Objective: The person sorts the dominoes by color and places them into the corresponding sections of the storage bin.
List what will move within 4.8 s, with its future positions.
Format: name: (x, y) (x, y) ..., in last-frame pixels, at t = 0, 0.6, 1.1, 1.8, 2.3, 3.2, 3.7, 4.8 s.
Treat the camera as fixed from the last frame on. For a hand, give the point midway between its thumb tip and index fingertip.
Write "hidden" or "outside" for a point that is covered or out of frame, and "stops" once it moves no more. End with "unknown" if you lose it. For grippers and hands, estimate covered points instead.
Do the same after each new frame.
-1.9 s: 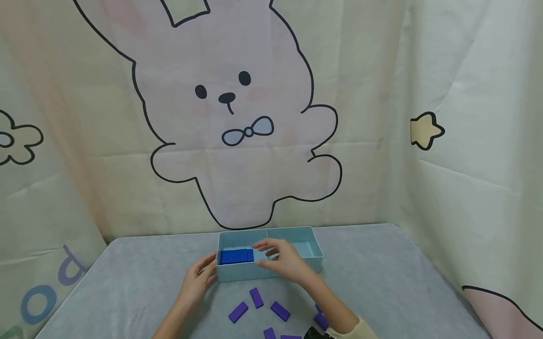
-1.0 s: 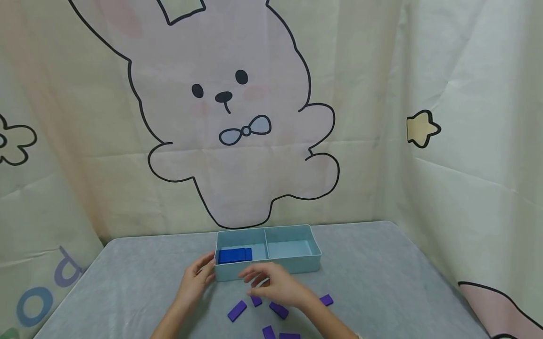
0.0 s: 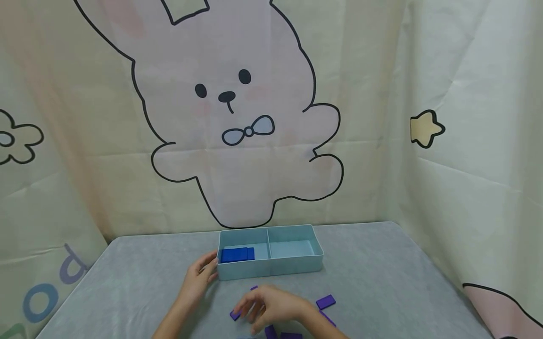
blue domino: hidden hidden (243, 338) (241, 336) (245, 326) (251, 297) (254, 279) (266, 246)
right hand: (246, 326) outside outside outside (250, 326) (254, 301) (257, 284) (269, 250)

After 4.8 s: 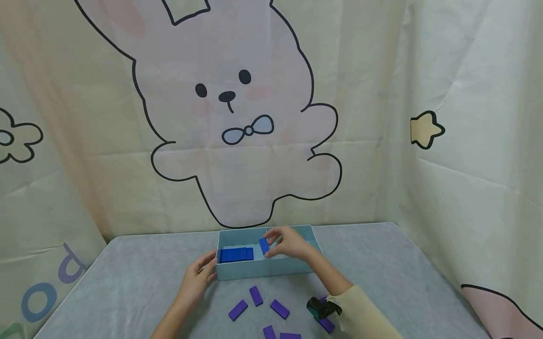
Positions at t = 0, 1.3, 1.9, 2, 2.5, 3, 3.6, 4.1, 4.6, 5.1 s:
blue domino: (265, 246) (259, 246) (257, 249) (257, 249) (257, 251) stops
right hand: (268, 250) (262, 250) (259, 252) (259, 252) (259, 254) (260, 255) (260, 256) (256, 254) (256, 252) (262, 248)

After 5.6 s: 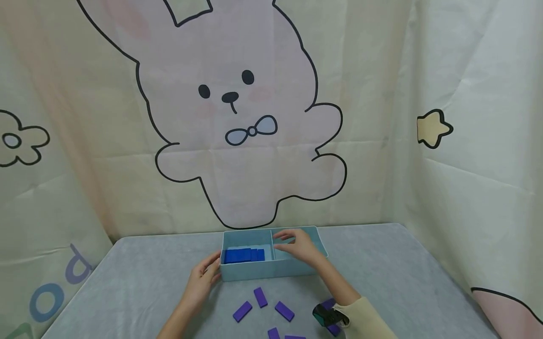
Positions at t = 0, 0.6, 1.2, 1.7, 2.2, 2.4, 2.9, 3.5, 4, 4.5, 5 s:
left hand: (222, 256) (222, 254) (224, 252) (234, 252) (247, 272) (251, 280) (251, 293) (250, 306) (249, 315) stops
right hand: (278, 244) (291, 246) (309, 239) (320, 235) (324, 235) (325, 237) (324, 242) (326, 244) stops

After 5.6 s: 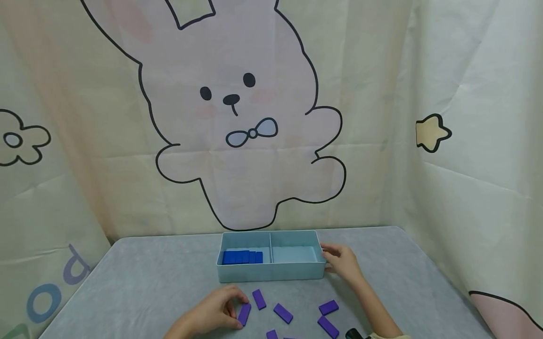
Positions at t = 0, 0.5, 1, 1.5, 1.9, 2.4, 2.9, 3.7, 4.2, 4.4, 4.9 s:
purple domino: (244, 315) (247, 306) (257, 289) (270, 268) (283, 255) (292, 249) (303, 243) (311, 249) stops
left hand: (249, 319) (253, 305) (262, 293) (277, 272) (288, 259) (298, 252) (309, 246) (317, 253) stops

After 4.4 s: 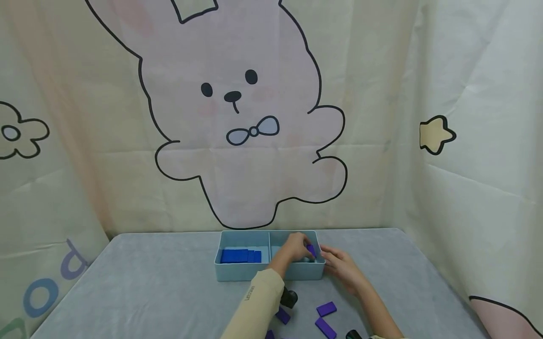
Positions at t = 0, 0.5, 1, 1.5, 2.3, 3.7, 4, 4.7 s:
left hand: (316, 254) (316, 254) (314, 253) (312, 254) (291, 260) (260, 297) (261, 300) (261, 302)

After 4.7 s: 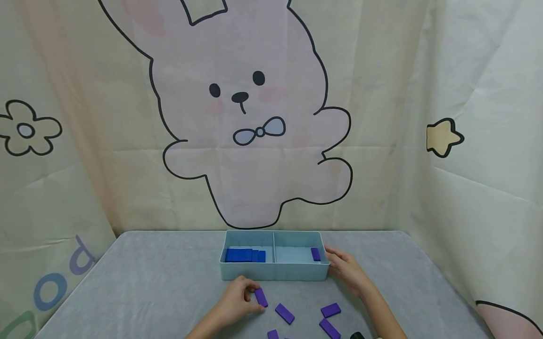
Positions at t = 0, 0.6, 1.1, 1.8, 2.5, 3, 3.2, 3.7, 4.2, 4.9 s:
purple domino: (261, 298) (262, 298) (264, 293) (274, 286) (286, 261) (292, 249) (295, 248) (301, 246) (305, 249) (309, 253)
left hand: (265, 301) (269, 301) (270, 297) (280, 289) (291, 264) (297, 253) (300, 251) (306, 250) (311, 252) (313, 256)

